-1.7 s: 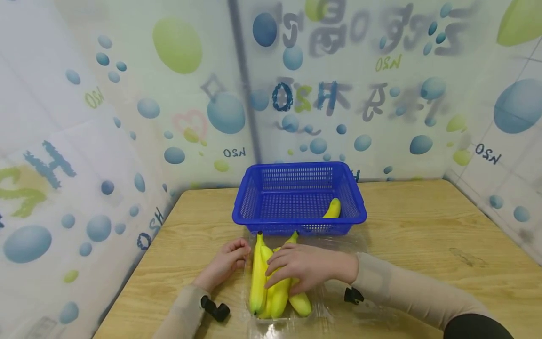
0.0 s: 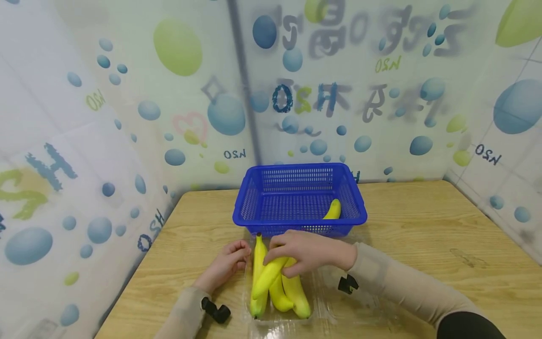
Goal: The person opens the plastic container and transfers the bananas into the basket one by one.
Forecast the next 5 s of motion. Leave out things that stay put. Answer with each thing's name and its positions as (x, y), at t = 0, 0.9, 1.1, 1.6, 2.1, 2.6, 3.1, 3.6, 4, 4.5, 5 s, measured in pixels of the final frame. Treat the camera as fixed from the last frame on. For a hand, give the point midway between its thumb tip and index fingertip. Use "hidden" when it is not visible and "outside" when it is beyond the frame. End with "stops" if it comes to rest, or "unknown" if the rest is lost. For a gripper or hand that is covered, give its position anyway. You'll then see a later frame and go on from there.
small yellow banana: (270, 272) (271, 272) (271, 271) (268, 272) (268, 270) (270, 270) (270, 267) (271, 261) (271, 257) (272, 252) (271, 245)
right hand: (269, 268) (271, 270) (271, 269) (269, 267) (268, 262) (269, 261) (268, 259) (270, 254) (269, 249) (270, 244) (269, 239)

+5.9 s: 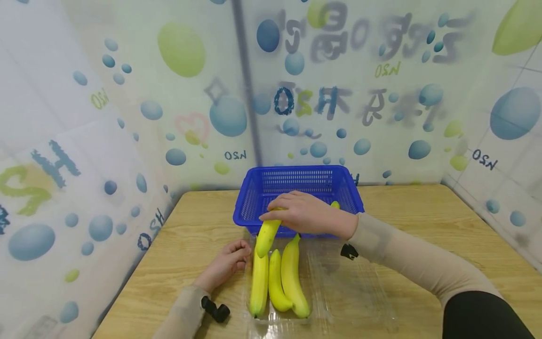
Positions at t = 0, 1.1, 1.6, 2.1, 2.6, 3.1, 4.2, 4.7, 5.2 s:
small yellow banana: (270, 227) (277, 206) (274, 202) (274, 199) (272, 197) (272, 193) (267, 194) stops
right hand: (267, 222) (275, 202) (274, 197) (272, 195) (271, 192) (270, 190) (264, 190) stops

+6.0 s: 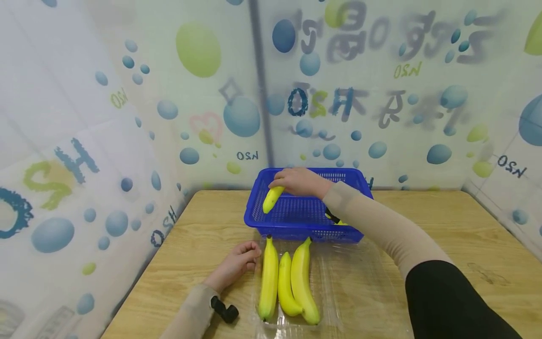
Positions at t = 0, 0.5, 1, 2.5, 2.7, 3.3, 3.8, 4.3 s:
small yellow banana: (275, 193) (275, 195) (276, 197) (275, 196) (275, 197) (274, 201) (275, 204) (275, 205)
right hand: (272, 190) (271, 192) (272, 194) (271, 193) (270, 195) (269, 198) (271, 201) (271, 203)

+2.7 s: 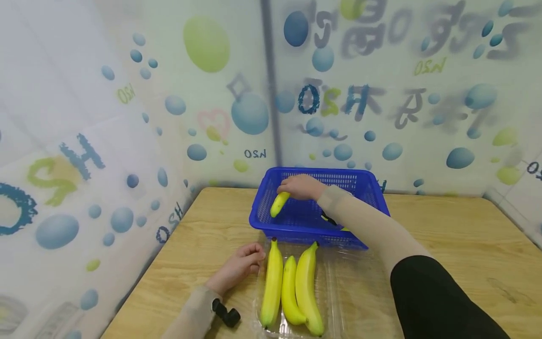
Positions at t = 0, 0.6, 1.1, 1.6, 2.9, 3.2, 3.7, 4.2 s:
right hand: (277, 195) (275, 198) (278, 201) (278, 203) (285, 193) (286, 185) (286, 200) (292, 241)

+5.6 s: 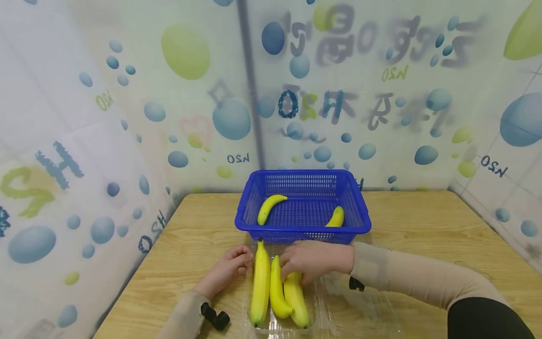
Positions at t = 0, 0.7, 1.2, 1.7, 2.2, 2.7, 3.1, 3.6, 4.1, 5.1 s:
large yellow banana: (293, 288) (292, 288) (288, 286) (282, 282) (280, 281) stops
right hand: (288, 283) (289, 285) (285, 283) (279, 279) (276, 280) (273, 280) stops

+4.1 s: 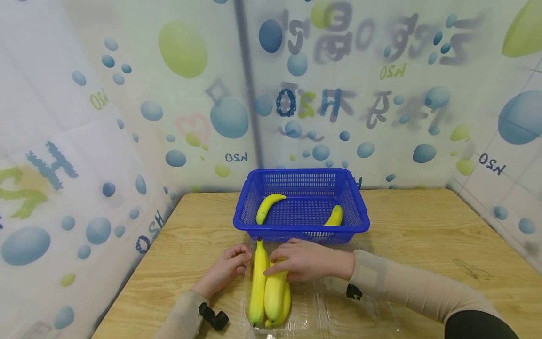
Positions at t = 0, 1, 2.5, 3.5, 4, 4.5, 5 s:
large yellow banana: (275, 281) (275, 280) (273, 269) (270, 265) (272, 259) (273, 254) (274, 247)
right hand: (270, 278) (269, 277) (268, 268) (267, 264) (269, 258) (270, 251) (270, 245)

